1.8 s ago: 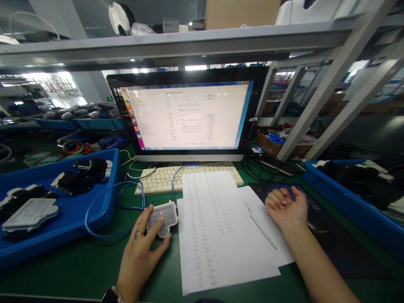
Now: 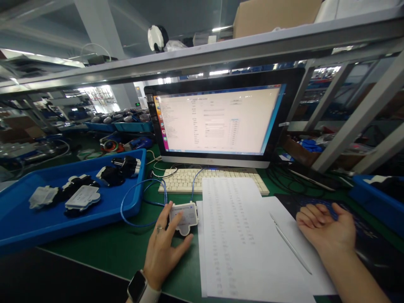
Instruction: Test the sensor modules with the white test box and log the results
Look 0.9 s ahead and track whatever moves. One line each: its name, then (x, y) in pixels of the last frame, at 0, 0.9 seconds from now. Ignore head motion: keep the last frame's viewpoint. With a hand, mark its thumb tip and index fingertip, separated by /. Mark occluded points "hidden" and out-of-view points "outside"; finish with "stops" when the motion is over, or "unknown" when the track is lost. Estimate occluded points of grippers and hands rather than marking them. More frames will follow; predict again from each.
left hand: (183, 231)/(180, 214) (162, 222)/(166, 206)

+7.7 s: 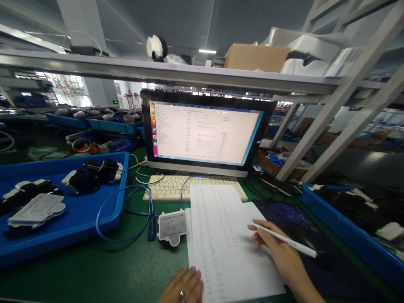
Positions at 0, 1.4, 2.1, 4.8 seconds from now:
white pen: (284, 239) (259, 251) (260, 251) (273, 247)
right hand: (255, 226)/(251, 223) (237, 243)/(245, 257) (240, 244)/(247, 256) (250, 240)/(258, 254)

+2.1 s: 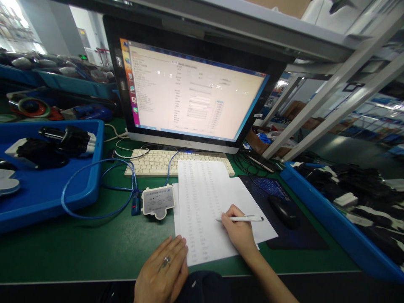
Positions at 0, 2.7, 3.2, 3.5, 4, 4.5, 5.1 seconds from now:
white pen: (242, 219) (253, 215) (246, 217) stops
right hand: (224, 214)/(229, 224) (233, 210)/(239, 221) (229, 213)/(235, 222) (228, 214)/(234, 222) (228, 214)/(235, 222) (230, 214)/(236, 222) (231, 212)/(237, 221)

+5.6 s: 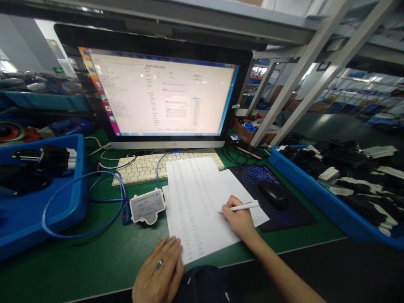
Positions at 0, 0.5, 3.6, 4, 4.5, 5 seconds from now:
black sensor module with white labelled face: hidden hidden (242, 202) (145, 193) (139, 217) (145, 207)
white pen: (240, 207) (246, 250) hidden (236, 194) stops
left hand: (177, 257)/(184, 247) (173, 254)/(178, 235) (119, 238)/(109, 219) (119, 240)/(107, 222) (135, 234)/(130, 202) (150, 220)/(147, 207)
right hand: (223, 204)/(230, 213) (230, 240)/(219, 224) (243, 207)/(246, 182) (129, 208)/(145, 185) (163, 199)/(159, 184) (212, 176)/(207, 174)

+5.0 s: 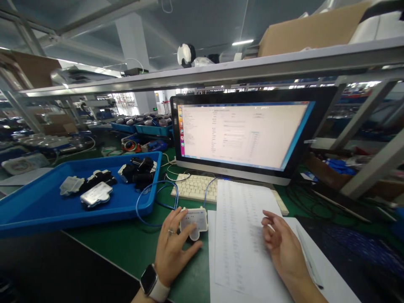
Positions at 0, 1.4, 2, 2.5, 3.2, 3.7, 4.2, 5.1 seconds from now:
right hand: (270, 217)/(263, 213) (288, 218)/(296, 241) (288, 218)/(293, 240) (287, 216)/(293, 241) (304, 218)/(301, 246) (304, 219)/(302, 246) (301, 220)/(301, 246) (301, 221)/(302, 246)

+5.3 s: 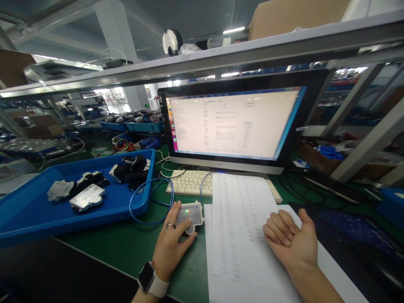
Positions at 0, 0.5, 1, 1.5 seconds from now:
blue test probe with blue cable: hidden hidden (169, 219) (167, 204)
left hand: (190, 231)/(191, 224) (192, 232)/(192, 217) (171, 227)/(169, 219) (166, 207)/(166, 195)

